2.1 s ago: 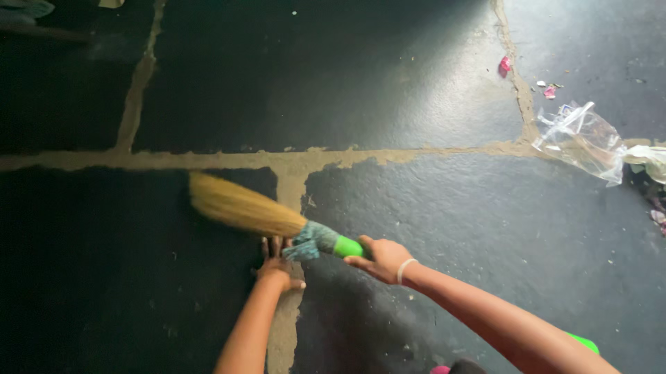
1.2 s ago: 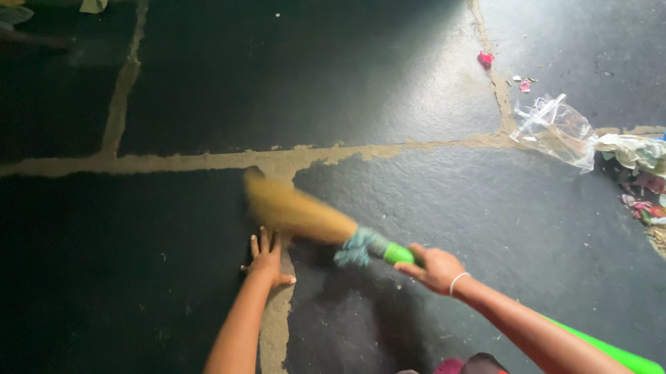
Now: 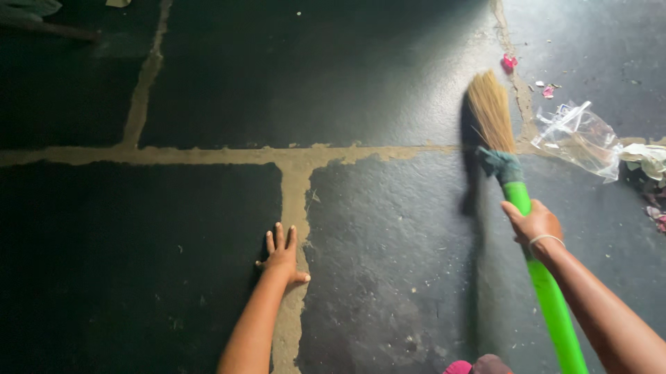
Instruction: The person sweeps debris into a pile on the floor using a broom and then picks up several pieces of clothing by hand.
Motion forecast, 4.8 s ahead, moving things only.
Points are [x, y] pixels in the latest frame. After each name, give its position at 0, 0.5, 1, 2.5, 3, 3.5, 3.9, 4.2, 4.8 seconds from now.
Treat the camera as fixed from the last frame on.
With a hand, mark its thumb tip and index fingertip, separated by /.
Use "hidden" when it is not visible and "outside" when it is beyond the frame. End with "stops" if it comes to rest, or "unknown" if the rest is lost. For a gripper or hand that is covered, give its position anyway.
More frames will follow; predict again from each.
grass broom with green handle: [517, 196] [343, 228] [492, 162] [460, 198] [477, 199] [449, 231] [498, 192] [413, 247] [423, 300]
left hand: [307, 282]/[293, 226] [307, 280]/[298, 231] [307, 278]/[294, 223] [304, 273]/[290, 218] [304, 269]/[289, 216] [306, 271]/[293, 217] [305, 270]/[291, 217] [306, 263]/[290, 221] [256, 195]/[254, 176]
right hand: [501, 203]/[520, 216] [355, 246]/[362, 224] [481, 176]/[489, 186] [465, 216]/[473, 211] [478, 226]/[487, 217] [456, 245]/[469, 226] [490, 209]/[505, 218] [424, 260]/[437, 240] [437, 317]/[442, 292]

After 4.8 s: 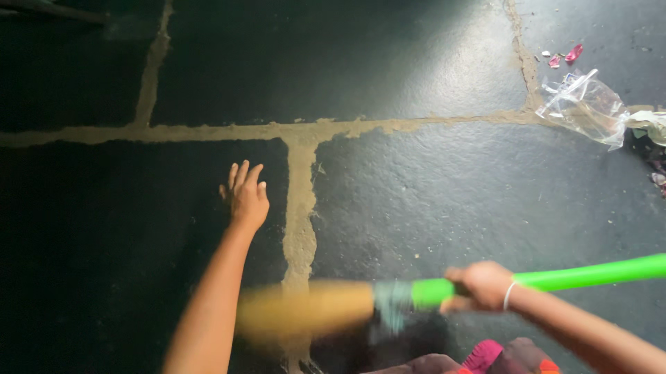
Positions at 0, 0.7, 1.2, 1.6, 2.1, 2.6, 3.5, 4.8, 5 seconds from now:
grass broom with green handle: [431, 292] [520, 206] [533, 186] [366, 220] [493, 163] [425, 241] [457, 192] [467, 183] [456, 197]
left hand: [263, 186]/[261, 167] [336, 250]/[330, 199] [336, 265]/[330, 208] [333, 268]/[328, 212] [341, 271]/[337, 213] [336, 262]/[332, 208] [338, 262]/[333, 204] stops
right hand: [445, 309]/[450, 284] [515, 228]/[535, 227] [522, 196]/[537, 211] [374, 237]/[388, 223] [487, 172]/[500, 183] [438, 253]/[450, 240] [459, 204]/[471, 208] [468, 202]/[481, 205] [462, 211]/[476, 206]

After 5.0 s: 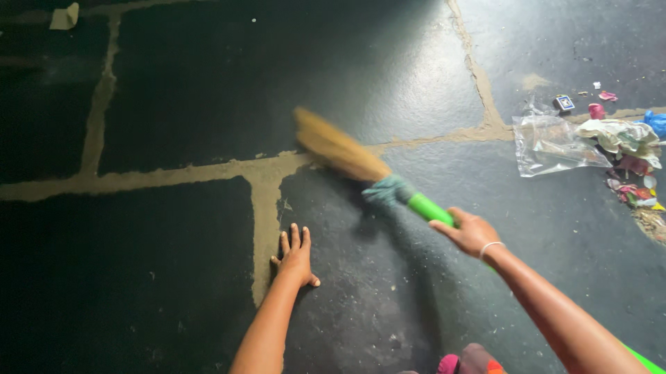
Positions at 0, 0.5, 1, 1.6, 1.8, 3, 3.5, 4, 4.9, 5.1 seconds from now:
grass broom with green handle: [428, 209] [483, 197] [495, 205] [413, 241] [468, 223] [427, 205] [377, 260] [362, 226] [329, 188] [259, 254]
left hand: [317, 286]/[306, 227] [317, 284]/[307, 226] [318, 283]/[305, 225] [314, 282]/[303, 225] [313, 282]/[301, 224] [220, 222]/[228, 185] [223, 157]/[231, 120] [253, 160]/[262, 136] [298, 102]/[282, 86] [290, 121]/[275, 105]
right hand: [435, 223]/[448, 215] [481, 215]/[494, 219] [494, 220]/[509, 222] [428, 253]/[439, 238] [471, 239]/[483, 232] [422, 220]/[443, 225] [387, 275]/[402, 258] [370, 245]/[387, 228] [332, 203]/[351, 196] [261, 262]/[269, 255]

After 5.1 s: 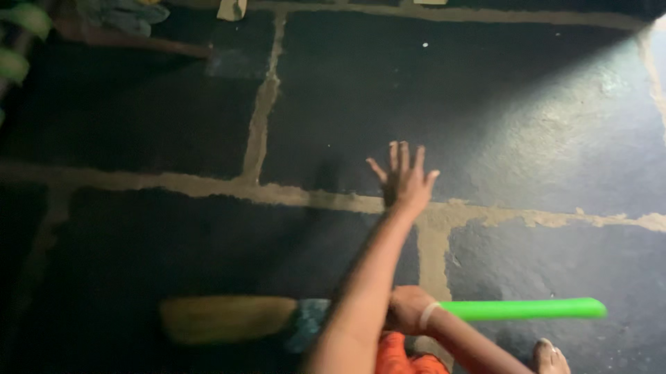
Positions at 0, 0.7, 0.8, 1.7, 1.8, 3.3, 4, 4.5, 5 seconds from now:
grass broom with green handle: [369, 312] [395, 196] [329, 215] [424, 144] [376, 164] [428, 153] [318, 229] [495, 185] [420, 249]
left hand: [438, 171]/[419, 145] [297, 272]/[277, 211] [298, 274]/[278, 218] [288, 266]/[271, 207] [288, 266]/[272, 207] [286, 277]/[269, 216] [288, 273]/[269, 223] [282, 276]/[268, 214] [244, 294]/[253, 249]
right hand: [376, 326]/[379, 314] [392, 214]/[409, 218] [336, 235]/[351, 227] [405, 154]/[410, 167] [366, 179]/[377, 187] [422, 163]/[428, 176] [325, 239]/[335, 226] [488, 197]/[508, 209] [432, 262]/[441, 240]

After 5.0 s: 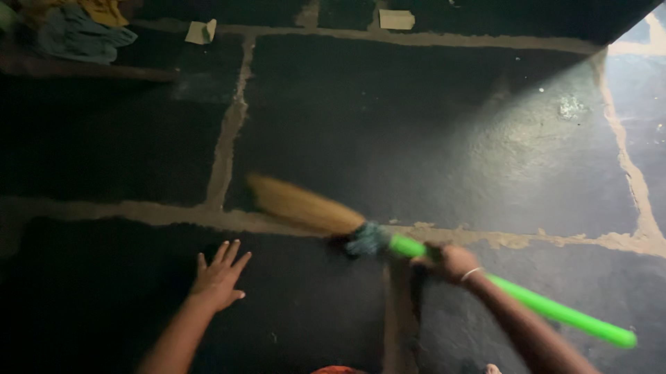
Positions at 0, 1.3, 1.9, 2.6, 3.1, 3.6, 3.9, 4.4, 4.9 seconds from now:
grass broom with green handle: [408, 247] [511, 194] [457, 214] [416, 216] [514, 156] [488, 209] [543, 164] [532, 224] [416, 211]
left hand: [237, 298]/[245, 253] [320, 253]/[312, 218] [343, 268]/[333, 214] [347, 267]/[331, 207] [350, 269]/[332, 212] [351, 267]/[331, 208] [354, 264]/[331, 206] [354, 262]/[331, 203] [346, 265]/[326, 212]
right hand: [420, 260]/[426, 238] [508, 202]/[521, 202] [462, 223]/[473, 212] [420, 224]/[429, 218] [509, 159]/[511, 180] [490, 217]/[503, 213] [532, 173]/[540, 190] [534, 233]/[544, 228] [425, 219]/[433, 219]

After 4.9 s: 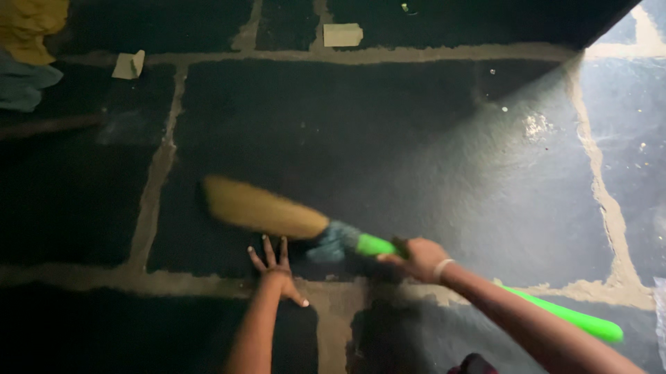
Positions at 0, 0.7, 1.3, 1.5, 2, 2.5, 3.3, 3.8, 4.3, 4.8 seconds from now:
grass broom with green handle: [376, 247] [500, 175] [416, 216] [485, 189] [391, 236] [483, 167] [558, 239] [453, 308] [535, 272] [561, 226]
left hand: [304, 308]/[284, 246] [307, 308]/[285, 243] [304, 305]/[281, 243] [307, 308]/[286, 246] [307, 305]/[285, 240] [306, 305]/[284, 239] [311, 299]/[287, 233] [281, 220]/[275, 231] [293, 222]/[287, 199] [312, 244]/[309, 220]
right hand: [384, 259]/[396, 253] [494, 178]/[494, 197] [421, 226]/[431, 223] [479, 194]/[492, 201] [395, 248]/[407, 235] [477, 171]/[484, 187] [551, 252]/[572, 255] [462, 322]/[468, 292] [544, 294]/[552, 271] [556, 242]/[586, 247]

